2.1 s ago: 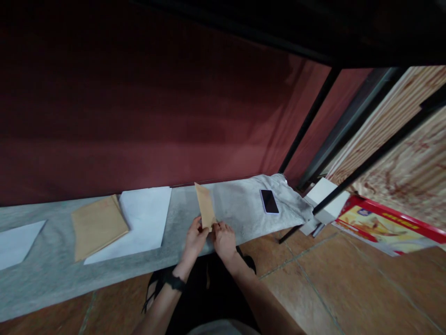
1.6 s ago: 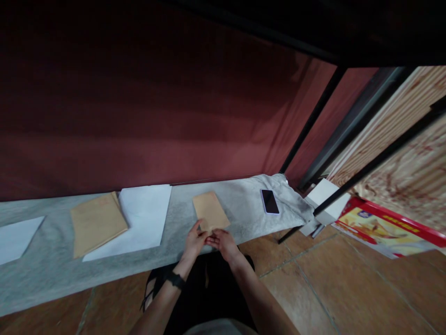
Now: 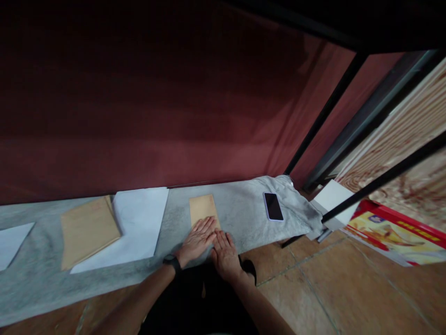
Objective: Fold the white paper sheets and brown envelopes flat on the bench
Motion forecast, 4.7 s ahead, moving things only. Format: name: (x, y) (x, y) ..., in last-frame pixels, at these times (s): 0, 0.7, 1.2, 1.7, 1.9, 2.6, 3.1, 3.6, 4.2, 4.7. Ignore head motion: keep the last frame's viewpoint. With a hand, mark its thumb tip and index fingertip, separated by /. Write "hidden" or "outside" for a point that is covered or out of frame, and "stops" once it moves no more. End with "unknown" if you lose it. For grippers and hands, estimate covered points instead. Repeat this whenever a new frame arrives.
brown envelope: (204, 215) (204, 219) (206, 218) (235, 200) (250, 204) (251, 205) stops
white paper sheet: (136, 222) (136, 222) (136, 222) (136, 222) (136, 222) (136, 222) (136, 222) (137, 226) (142, 229) (196, 230)
left hand: (213, 237)/(217, 223) (204, 265)/(209, 245) (203, 263)/(209, 244) (203, 261)/(206, 242) (203, 261)/(206, 243) (203, 261)/(208, 244) (179, 247)/(176, 232) (147, 249)/(152, 245) (170, 241)/(172, 232) (225, 257)/(225, 251)
right hand: (213, 252)/(211, 236) (221, 241)/(219, 235) (222, 235)/(217, 233) (249, 216)/(247, 216) (265, 218)/(261, 217) (242, 220)/(244, 211) (244, 223)/(246, 214) (243, 224)/(246, 214) (243, 225)/(244, 215) (223, 232)/(219, 225)

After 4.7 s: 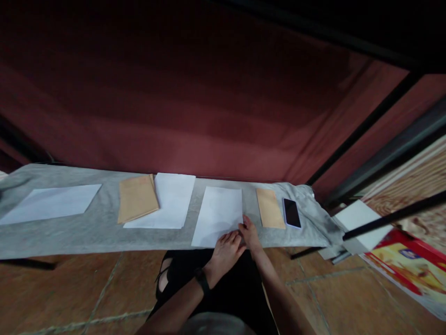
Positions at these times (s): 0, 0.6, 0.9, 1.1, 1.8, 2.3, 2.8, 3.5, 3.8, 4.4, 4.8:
left hand: (242, 246)/(242, 241) (223, 230)/(224, 218) (216, 219)/(216, 208) (214, 213)/(210, 204) (209, 212)/(207, 202) (199, 242)/(212, 232) (199, 254)/(206, 249) (199, 227)/(198, 229) (198, 225)/(197, 225) (198, 225)/(196, 216) (211, 222)/(212, 212)
right hand: (241, 224)/(237, 218) (238, 221)/(237, 212) (230, 218)/(232, 209) (234, 218)/(236, 208) (233, 218)/(236, 208) (239, 221)/(236, 212) (247, 243)/(238, 232) (241, 227)/(239, 228) (242, 226)/(240, 225) (242, 227)/(242, 218) (221, 219)/(222, 210)

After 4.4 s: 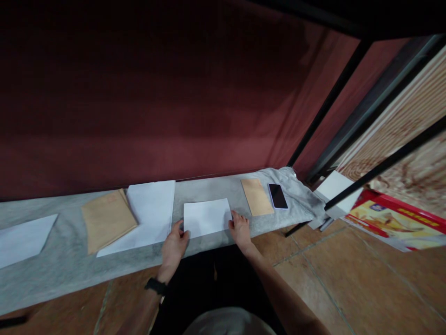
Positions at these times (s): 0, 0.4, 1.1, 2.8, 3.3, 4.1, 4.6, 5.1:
left hand: (186, 231)/(182, 222) (199, 224)/(198, 214) (199, 220)/(190, 211) (195, 219)/(187, 210) unknown
right hand: (232, 222)/(231, 212) (210, 219)/(209, 210) (222, 212)/(226, 202) (220, 219)/(225, 207) (224, 219)/(225, 209) (220, 230)/(212, 218) (230, 215)/(228, 210) (234, 222)/(230, 213)

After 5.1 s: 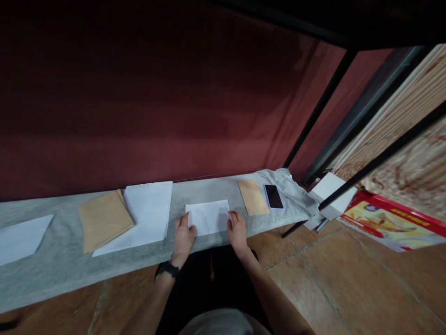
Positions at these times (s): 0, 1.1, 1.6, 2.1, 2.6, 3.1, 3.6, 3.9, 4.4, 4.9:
left hand: (191, 226)/(189, 214) (201, 224)/(195, 214) (202, 217)/(199, 207) (199, 217)/(192, 208) (199, 223)/(191, 213) (204, 238)/(198, 224) (217, 227)/(212, 216) (216, 217)/(211, 207) (214, 228)/(214, 215) (212, 244)/(212, 228)
right hand: (229, 222)/(226, 213) (222, 221)/(223, 212) (211, 212)/(212, 203) (218, 214)/(221, 203) (220, 227)/(224, 214) (220, 227)/(224, 214) (221, 227)/(224, 215) (220, 227)/(224, 215) (220, 227)/(223, 214) (216, 228)/(217, 217)

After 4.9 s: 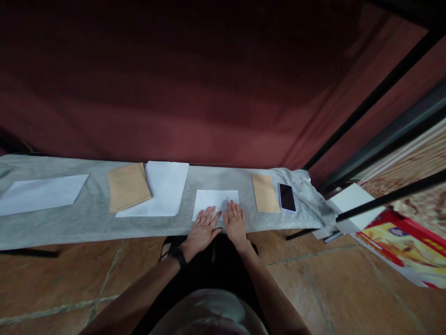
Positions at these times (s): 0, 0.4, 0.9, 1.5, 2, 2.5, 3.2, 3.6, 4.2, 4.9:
white paper sheet: (216, 206) (216, 206) (216, 206) (216, 205) (216, 206) (215, 206) (215, 205) (216, 205) (216, 189) (220, 205)
left hand: (218, 229)/(219, 215) (217, 232)/(217, 215) (209, 235)/(213, 217) (214, 225)/(212, 211) (210, 205)/(206, 193) (208, 205)/(202, 194) (207, 204)/(202, 194) (204, 203)/(202, 194) (188, 197)/(192, 192) (226, 212)/(231, 206)
right hand: (224, 216)/(226, 205) (223, 221)/(226, 208) (231, 219)/(236, 208) (222, 211)/(223, 200) (222, 210)/(224, 199) (219, 203)/(222, 194) (236, 209)/(240, 203) (236, 210)/(236, 209) (228, 206)/(221, 203) (234, 228)/(227, 216)

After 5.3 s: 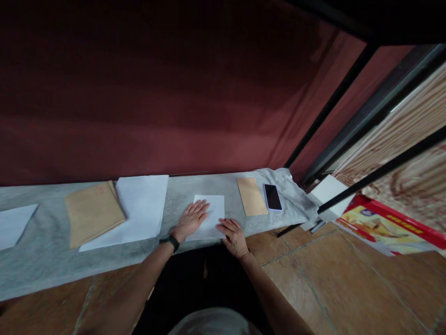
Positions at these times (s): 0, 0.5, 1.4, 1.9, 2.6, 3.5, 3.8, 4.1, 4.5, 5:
left hand: (206, 214)/(210, 207) (191, 235)/(196, 224) (188, 231)/(190, 231) (191, 222)/(191, 224) (186, 207)/(189, 204) (190, 230)/(193, 221) (189, 219)/(183, 206) (192, 227)/(196, 212) (206, 233)/(210, 221) (207, 234)/(209, 221)
right hand: (222, 238)/(216, 228) (221, 236)/(215, 229) (221, 226)/(219, 229) (219, 223)/(219, 222) (227, 222)/(218, 211) (227, 224)/(216, 210) (231, 224)/(219, 211) (231, 222)/(220, 210) (234, 217)/(226, 204) (209, 227)/(207, 215)

